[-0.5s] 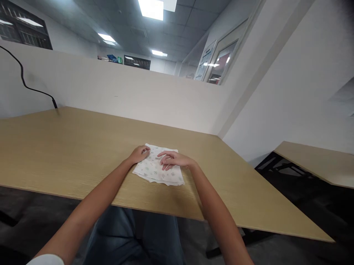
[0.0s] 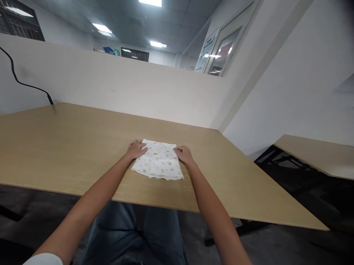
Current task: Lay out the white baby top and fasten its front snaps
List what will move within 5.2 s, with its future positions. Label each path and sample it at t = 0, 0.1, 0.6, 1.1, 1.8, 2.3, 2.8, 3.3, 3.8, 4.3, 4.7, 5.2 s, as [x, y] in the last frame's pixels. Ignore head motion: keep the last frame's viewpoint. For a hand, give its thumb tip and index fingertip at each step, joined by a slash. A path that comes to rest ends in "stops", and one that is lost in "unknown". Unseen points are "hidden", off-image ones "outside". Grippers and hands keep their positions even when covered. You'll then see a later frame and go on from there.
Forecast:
white patterned baby top: [158, 160] [159, 160] [159, 160] [160, 157] [159, 169] [161, 154] stops
left hand: [147, 148]/[146, 146] [147, 149]/[146, 148] [150, 146]/[145, 139] [148, 139]/[149, 139] [149, 161]/[149, 157] [148, 146]/[149, 146] [147, 156]/[147, 157] [151, 151]/[146, 155] [153, 154]/[154, 154] stops
right hand: [176, 150]/[174, 151] [175, 151]/[174, 153] [173, 147]/[177, 140] [178, 144]/[182, 135] [173, 151]/[171, 152] [176, 147]/[176, 147] [170, 158]/[175, 163] [175, 151]/[177, 155] [176, 152]/[178, 148] [171, 153]/[170, 152] stops

